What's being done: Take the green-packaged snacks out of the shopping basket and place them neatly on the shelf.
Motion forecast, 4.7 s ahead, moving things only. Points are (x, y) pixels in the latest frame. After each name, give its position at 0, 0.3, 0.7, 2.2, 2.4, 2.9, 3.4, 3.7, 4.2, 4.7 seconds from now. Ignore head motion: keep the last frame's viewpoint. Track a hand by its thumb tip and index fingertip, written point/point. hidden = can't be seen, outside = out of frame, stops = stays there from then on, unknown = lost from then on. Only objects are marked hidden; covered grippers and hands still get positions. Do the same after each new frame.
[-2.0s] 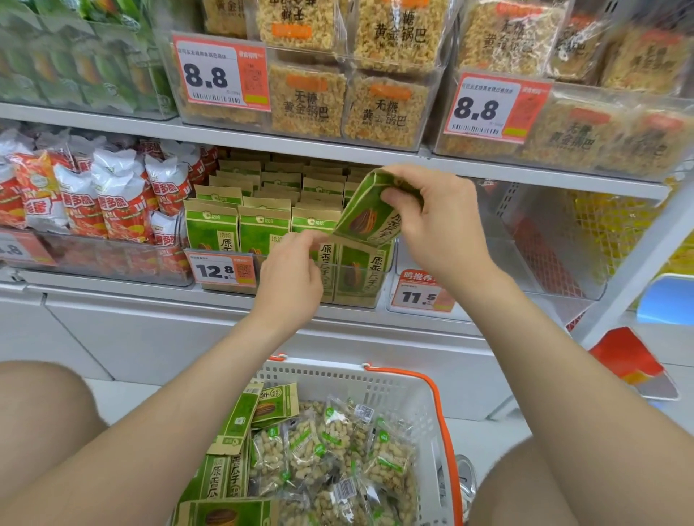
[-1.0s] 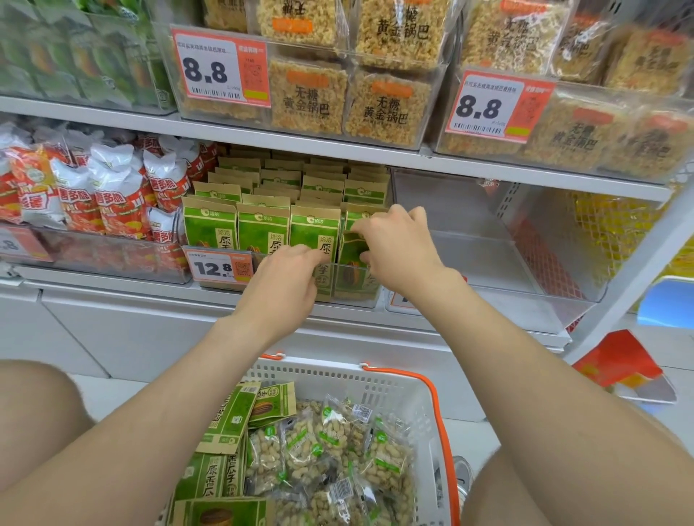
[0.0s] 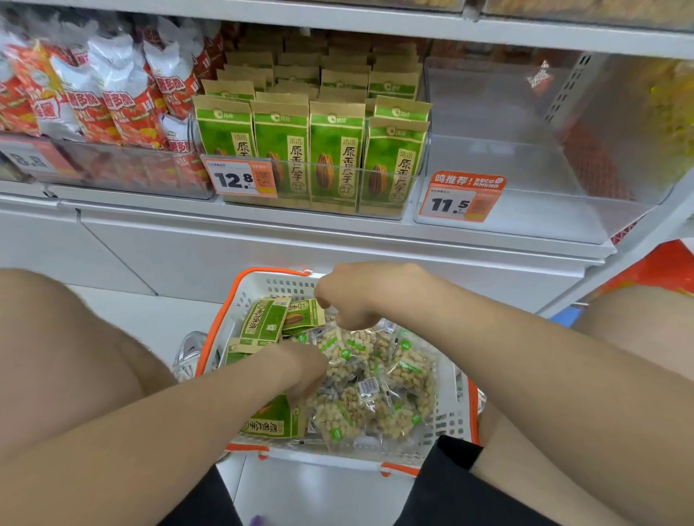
green sunflower seed packet: (271, 419) (269, 419) (361, 316) (354, 46) (335, 65) (320, 141) (304, 140) stops
green sunflower seed packet: (261, 323) (261, 323) (261, 323) (261, 323) (261, 323) (261, 323) (261, 323) (261, 323) (262, 323) (332, 250)
left hand: (294, 402)/(306, 388) (295, 400)/(301, 397) (353, 268)/(356, 277) (272, 139)/(286, 123) (298, 172)/(306, 148) (291, 178)/(299, 149) (275, 238)/(279, 239) (267, 304)/(270, 308) (272, 355)/(282, 327) (332, 234)/(312, 245)
right hand: (347, 306)/(328, 300) (346, 306)/(329, 300) (366, 267)/(373, 276) (391, 48)/(388, 41) (356, 72)/(351, 55) (319, 134)/(324, 120) (312, 181)/(312, 172) (318, 275)/(314, 274) (305, 266)/(306, 263) (329, 237)/(336, 210)

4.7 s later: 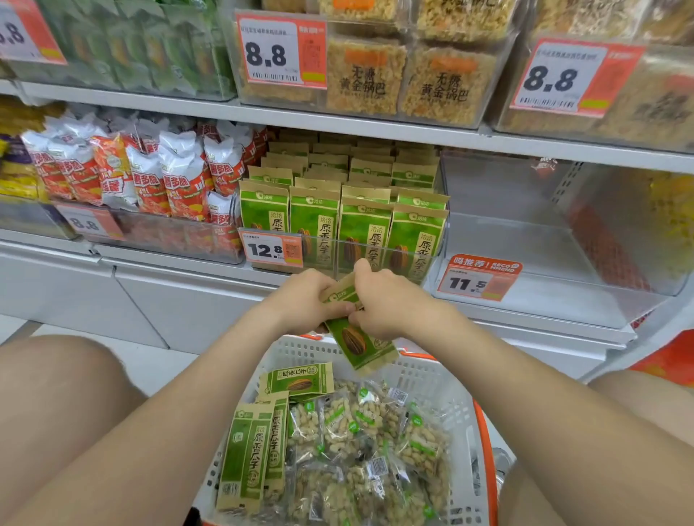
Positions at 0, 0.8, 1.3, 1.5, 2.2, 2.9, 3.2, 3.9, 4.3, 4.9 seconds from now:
green sunflower seed packet: (358, 329) (350, 228) (341, 195) (344, 174) (312, 185) (303, 195) (308, 203) (307, 214) (304, 223) (312, 228)
left hand: (354, 307)/(335, 317) (330, 211)/(325, 224) (326, 190)/(324, 189) (328, 173)/(326, 165) (274, 190)/(300, 188) (276, 182)/(303, 183) (284, 178)/(296, 193) (293, 178)/(304, 178) (299, 174)/(303, 172) (279, 189)/(266, 216)
right hand: (352, 310)/(360, 285) (348, 213)/(368, 200) (332, 187)/(366, 160) (334, 177)/(376, 133) (320, 190)/(329, 169) (319, 181)/(307, 161) (330, 187)/(308, 160) (299, 197)/(315, 188) (299, 224)/(315, 197) (314, 275)/(311, 276)

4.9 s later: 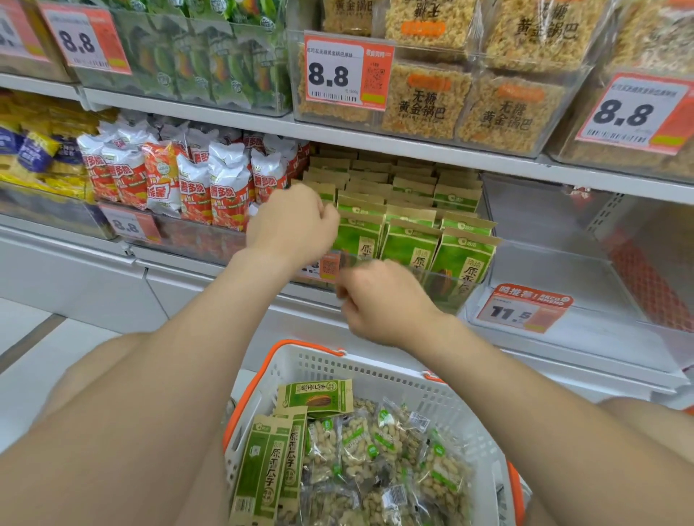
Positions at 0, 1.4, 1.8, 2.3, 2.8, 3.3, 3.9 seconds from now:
green sunflower seed packet: (260, 469) (376, 372) (402, 271) (467, 209) (480, 181) (429, 207) (416, 220)
left hand: (327, 206)/(313, 232) (360, 326)/(354, 338) (360, 225)/(378, 237) (397, 186)/(407, 196) (407, 240)/(413, 231) (406, 222)/(407, 225) (410, 222)/(409, 221)
right hand: (355, 295)/(351, 296) (388, 348)/(404, 339) (387, 273)/(399, 258) (463, 178)/(468, 180) (494, 161)/(499, 140) (434, 194)/(432, 190) (422, 214)/(404, 217)

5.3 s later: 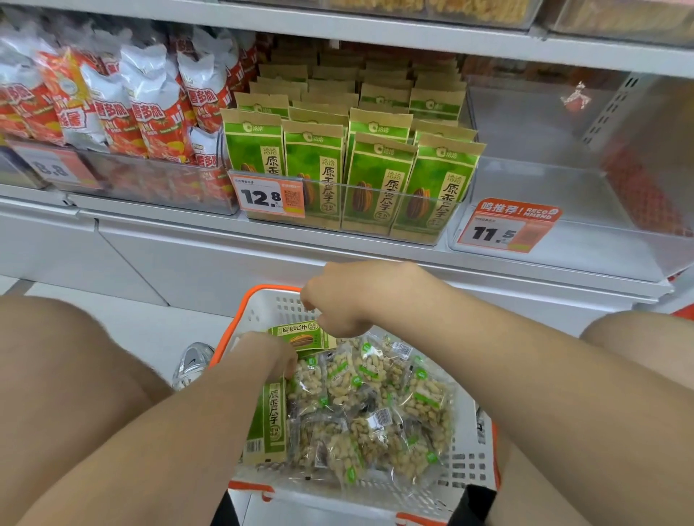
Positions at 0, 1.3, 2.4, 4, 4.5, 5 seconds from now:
green sunflower seed packet: (268, 418) (320, 194) (237, 136) (248, 148) stops
green sunflower seed packet: (303, 337) (303, 337) (303, 337) (303, 337) (295, 339) (306, 255)
left hand: (264, 368)/(287, 370) (298, 91)/(316, 153) (202, 112)/(234, 111) (316, 241)/(307, 251) unknown
right hand: (327, 308)/(314, 304) (339, 140)/(340, 173) (258, 117)/(242, 97) (316, 339)/(301, 326) (297, 357)/(292, 310) (267, 244)/(284, 253)

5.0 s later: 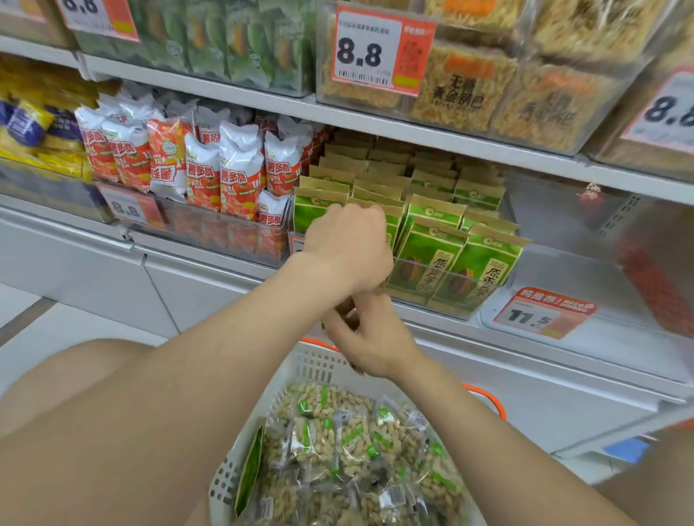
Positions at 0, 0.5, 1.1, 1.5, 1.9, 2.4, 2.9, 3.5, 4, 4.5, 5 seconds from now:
green sunflower seed packet: (349, 317) (431, 213) (491, 148) (436, 155) (385, 191) (380, 210) (389, 203) stops
left hand: (376, 240)/(369, 237) (429, 186)/(445, 191) (365, 204)/(380, 192) (365, 211)/(369, 211) (366, 208)/(367, 204) (365, 201)/(371, 199) (384, 211)/(390, 185) (361, 224)/(365, 226) (448, 248)/(458, 206) (435, 250)/(437, 219) (319, 369)/(307, 380)
right hand: (323, 306)/(336, 315) (395, 232)/(460, 145) (508, 160)/(544, 121) (451, 160)/(466, 126) (403, 179)/(376, 166) (401, 201)/(376, 197) (422, 226)/(435, 185) (441, 246)/(423, 206) (483, 257)/(477, 238) (469, 250)/(467, 219) (368, 356)/(376, 361)

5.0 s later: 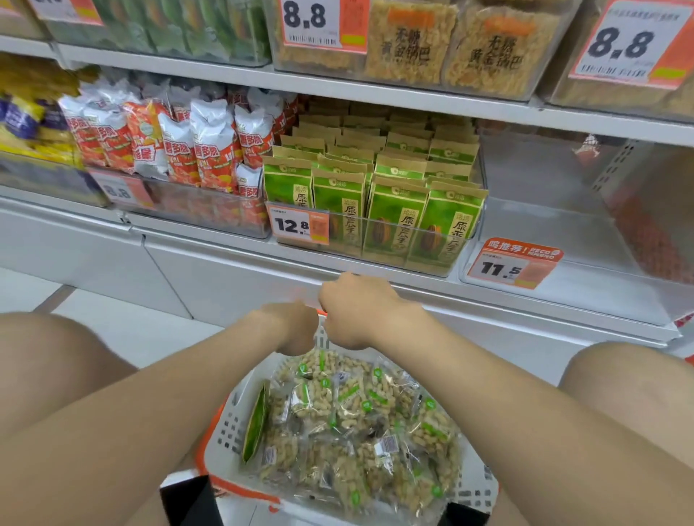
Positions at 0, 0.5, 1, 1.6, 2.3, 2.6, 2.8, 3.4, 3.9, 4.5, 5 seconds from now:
green sunflower seed packet: (255, 423) (263, 433) (280, 394) (345, 240) (317, 194) (319, 180) (338, 124) (280, 110) (267, 139) (270, 149) (275, 157)
left hand: (305, 331)/(295, 341) (262, 398)/(267, 398) (288, 339)/(297, 339) (321, 194)/(328, 200) (334, 138)/(337, 174) (326, 110)/(327, 164) (280, 128)/(296, 139) (273, 173)/(277, 165) (269, 169)/(274, 158) (272, 177)/(269, 164) (273, 171)/(274, 142)
right hand: (339, 311)/(342, 312) (319, 312)/(318, 312) (327, 323)/(323, 320) (334, 209)/(353, 217) (337, 169)/(339, 172) (345, 157)/(349, 184) (375, 120)/(369, 135) (318, 108)/(318, 125) (299, 147)/(290, 144) (292, 157)/(293, 151) (304, 158)/(296, 160)

